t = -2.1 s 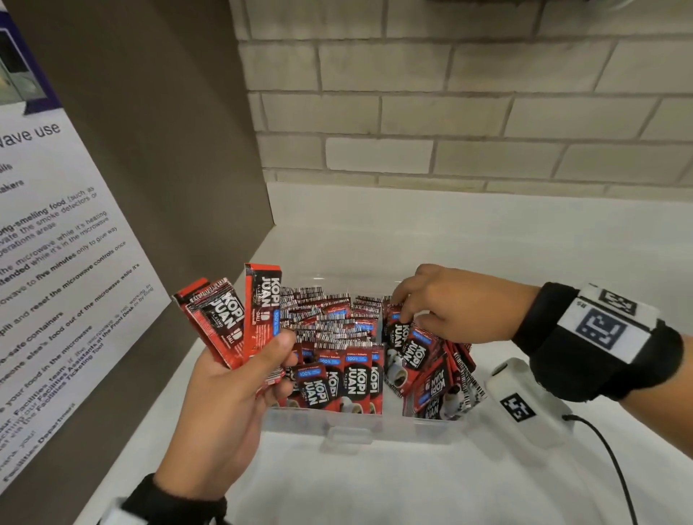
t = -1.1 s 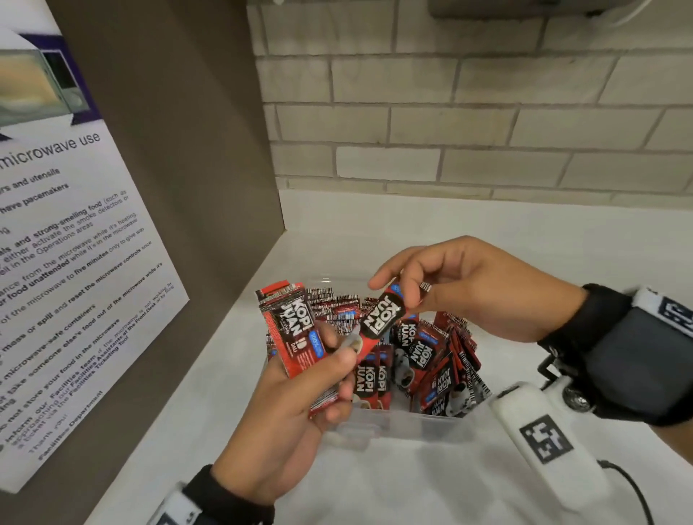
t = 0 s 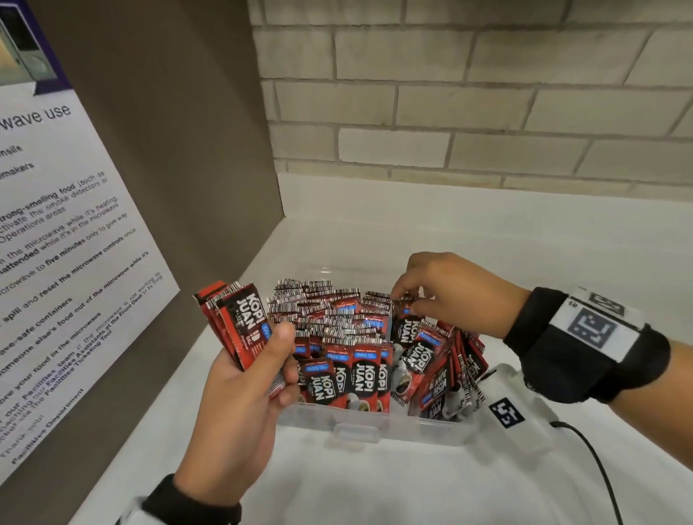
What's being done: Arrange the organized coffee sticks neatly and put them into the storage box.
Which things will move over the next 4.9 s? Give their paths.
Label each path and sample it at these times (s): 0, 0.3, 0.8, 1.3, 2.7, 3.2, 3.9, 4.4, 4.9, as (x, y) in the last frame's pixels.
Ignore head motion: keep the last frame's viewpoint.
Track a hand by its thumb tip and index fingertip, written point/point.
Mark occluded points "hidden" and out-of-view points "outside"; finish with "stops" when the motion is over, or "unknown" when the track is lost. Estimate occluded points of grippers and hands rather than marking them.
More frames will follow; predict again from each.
red and black coffee stick: (252, 331) (261, 330) (345, 339) (379, 327) (408, 332) (408, 330) hidden hidden hidden
red and black coffee stick: hidden hidden hidden (304, 346) (258, 333) (264, 338) (265, 344) (375, 363) (418, 352)
bunch of red coffee sticks: (452, 377) (452, 377) (452, 377) (452, 377) (452, 377) (452, 377) (452, 377) (452, 377) (488, 366)
left hand: (293, 333)/(285, 340) (294, 325)/(292, 348) (356, 352)/(366, 333) (387, 408)/(350, 361) (305, 341)/(293, 349) (314, 348)/(302, 359) (333, 365)/(305, 359) (411, 372)/(431, 356) (452, 341)/(468, 331)
right hand: (406, 303)/(382, 294) (418, 281)/(393, 269) (377, 282)/(365, 261) (401, 303)/(404, 295) (412, 297)/(391, 299) (403, 358)/(446, 360) (411, 328)/(393, 326) (470, 278)/(455, 253) (484, 300)/(417, 309)

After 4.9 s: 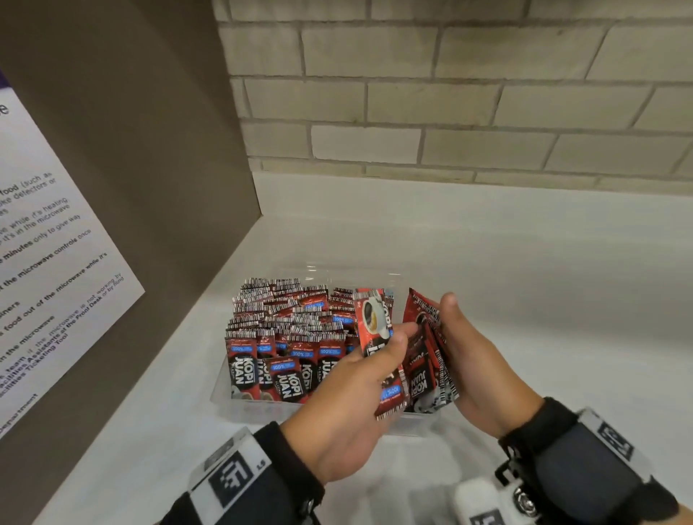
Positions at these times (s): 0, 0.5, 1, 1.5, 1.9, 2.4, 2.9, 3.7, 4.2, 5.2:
red and black coffee stick: (378, 346) (373, 343) (384, 340) (324, 313) (325, 332) (336, 329) (296, 325) (374, 347) (381, 359) (376, 364)
red and black coffee stick: hidden hidden hidden hidden (304, 302) (301, 331) (213, 292) (187, 300) (177, 320) (261, 319)
red and black coffee stick: hidden hidden hidden hidden (291, 299) (271, 315) (188, 287) (160, 297) (149, 315) (243, 315)
bunch of red coffee sticks: (429, 357) (427, 357) (431, 357) (426, 358) (413, 375) stops
left hand: (409, 335)/(427, 324) (398, 327)/(422, 321) (408, 335)/(418, 311) (351, 311)/(372, 303) (360, 344)/(363, 356) (312, 340)/(350, 351) (264, 310)/(272, 319) (240, 312)/(242, 317) (219, 342)/(236, 328) (289, 340)/(310, 346)
right hand: (442, 293)/(381, 304) (446, 295)/(398, 300) (422, 310)/(426, 262) (405, 324)/(405, 267) (382, 273)/(380, 235) (361, 280)/(353, 259) (357, 321)/(348, 300) (390, 311)/(367, 300) (389, 303)/(376, 307) (378, 298)/(377, 277)

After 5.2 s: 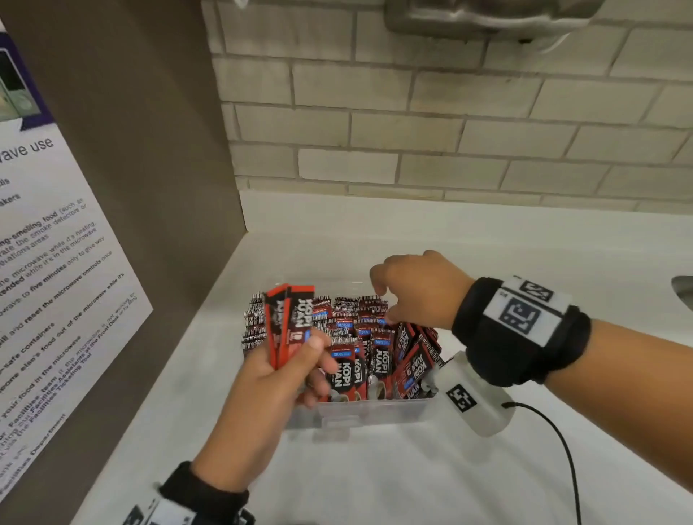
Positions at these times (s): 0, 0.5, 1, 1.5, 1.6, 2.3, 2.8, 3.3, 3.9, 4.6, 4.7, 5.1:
red and black coffee stick: (298, 325) (377, 327) (366, 309) (362, 325) (366, 322) (377, 357) (374, 362) (374, 362) hidden hidden hidden hidden
red and black coffee stick: (276, 323) (319, 319) (361, 315) (313, 318) (315, 320) (220, 308) (258, 303) (350, 328) (393, 319) (377, 363) stops
left hand: (321, 341)/(334, 347) (396, 325)/(406, 309) (383, 316)/(397, 308) (348, 338)/(351, 332) (342, 330)/(351, 328) (246, 306)/(277, 313) (302, 311)/(304, 316) (345, 334)/(365, 328) (331, 328)/(332, 308) (304, 336)/(317, 326) (309, 337)/(321, 327) (353, 351)/(366, 324)
right hand: (380, 304)/(376, 286) (451, 310)/(446, 298) (364, 284)/(373, 286) (367, 305)/(363, 284) (365, 302)/(362, 280) (406, 346)/(395, 340) (374, 317)/(366, 288) (357, 298)/(346, 289) (391, 293)/(361, 267) (366, 327)/(352, 321) (367, 336)/(349, 320) (423, 300)/(430, 268)

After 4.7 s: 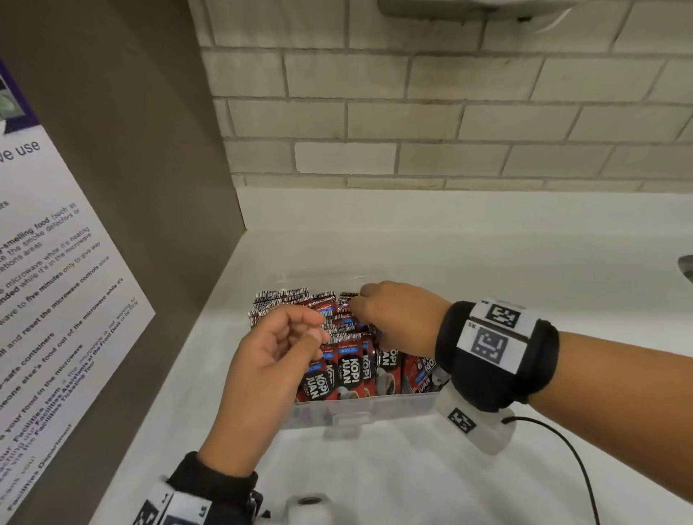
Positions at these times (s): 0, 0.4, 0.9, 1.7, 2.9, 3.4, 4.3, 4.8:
bunch of red coffee sticks: (422, 373) (422, 373) (434, 334) (419, 347) (406, 397) (383, 375) (192, 330) (199, 330)
red and black coffee stick: hidden hidden hidden hidden (404, 403) (380, 388) (218, 341) (221, 340)
left hand: (316, 335)/(328, 324) (362, 347)/(374, 319) (414, 372)/(401, 297) (401, 382)/(394, 311) (421, 402)/(429, 357) (405, 402)/(406, 356) (236, 333)/(226, 295) (239, 328)/(228, 292)
right hand: (375, 331)/(355, 315) (430, 292)/(436, 259) (400, 319)/(415, 276) (419, 318)/(417, 302) (332, 326)/(326, 305) (334, 276)/(327, 259) (375, 349)/(383, 314) (382, 344)/(395, 310)

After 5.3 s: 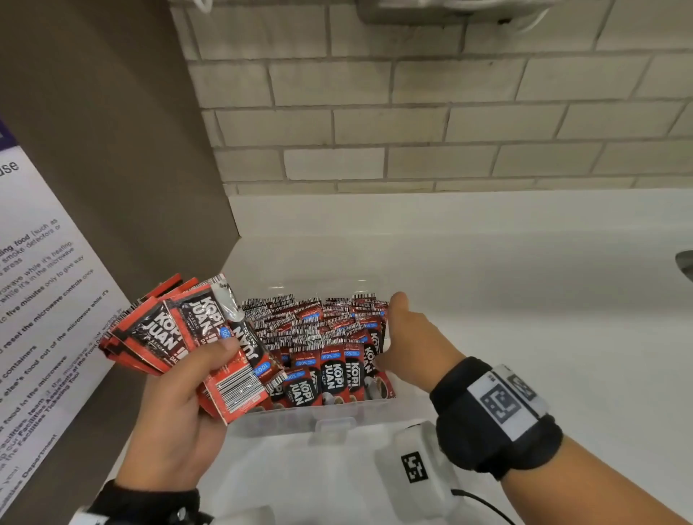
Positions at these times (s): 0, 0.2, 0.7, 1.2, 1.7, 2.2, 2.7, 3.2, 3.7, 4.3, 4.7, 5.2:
bunch of red coffee sticks: (189, 344) (202, 344) (205, 345) (253, 340) (285, 341) (254, 336) (232, 327) (147, 337) (141, 341) (139, 345) (144, 345) (147, 345)
red and black coffee stick: (217, 350) (229, 353) (229, 351) (273, 346) (327, 292) (307, 310) (385, 253) (369, 349) (366, 358) (375, 362) (373, 365) (380, 345)
left hand: (234, 345)/(227, 301) (244, 350)/(237, 304) (245, 348)/(236, 304) (296, 348)/(296, 308) (325, 336)/(315, 301) (296, 321)/(305, 288) (296, 332)/(273, 285) (196, 328)/(180, 287) (184, 326)/(172, 285) (183, 327)/(172, 289) (187, 333)/(175, 291) (184, 327)/(175, 294)
right hand: (378, 353)/(383, 314) (360, 373)/(372, 323) (357, 366)/(372, 326) (317, 324)/(345, 307) (323, 320)/(339, 316) (318, 344)/(310, 342) (382, 257)/(385, 213) (380, 339)/(371, 322) (360, 342)/(344, 322) (380, 326)/(367, 316) (367, 337)/(349, 317) (381, 318)/(379, 316)

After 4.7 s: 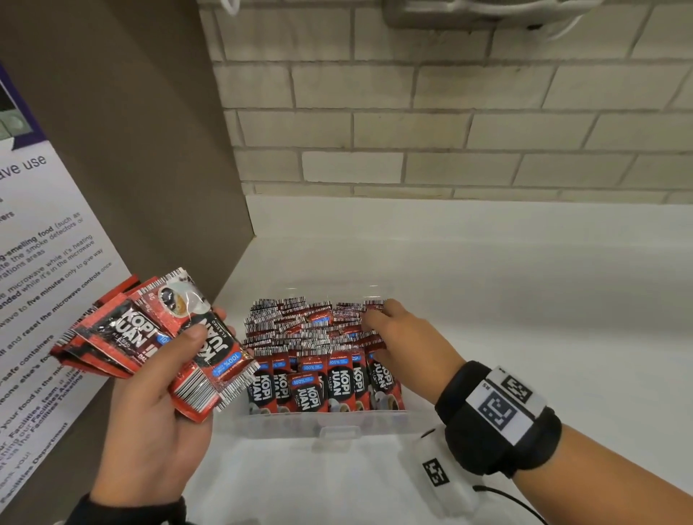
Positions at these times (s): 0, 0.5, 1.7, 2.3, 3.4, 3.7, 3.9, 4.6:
bunch of red coffee sticks: (155, 341) (158, 340) (172, 346) (175, 348) (204, 364) (199, 372) (197, 389) (231, 400)
red and black coffee stick: (381, 373) (389, 353) (391, 348) hidden hidden hidden hidden hidden
left hand: (198, 332)/(188, 289) (195, 325)/(188, 291) (214, 335)/(212, 305) (214, 339)/(216, 316) (237, 361)/(234, 323) (236, 368)/(227, 327) (234, 378)/(227, 339) (278, 474)/(283, 380)
right hand: (377, 345)/(359, 322) (392, 326)/(390, 325) (376, 361)/(385, 341) (378, 355)/(387, 320) (376, 354)/(389, 316) (365, 353)/(387, 282) (367, 369)/(388, 284) (388, 363)/(405, 297)

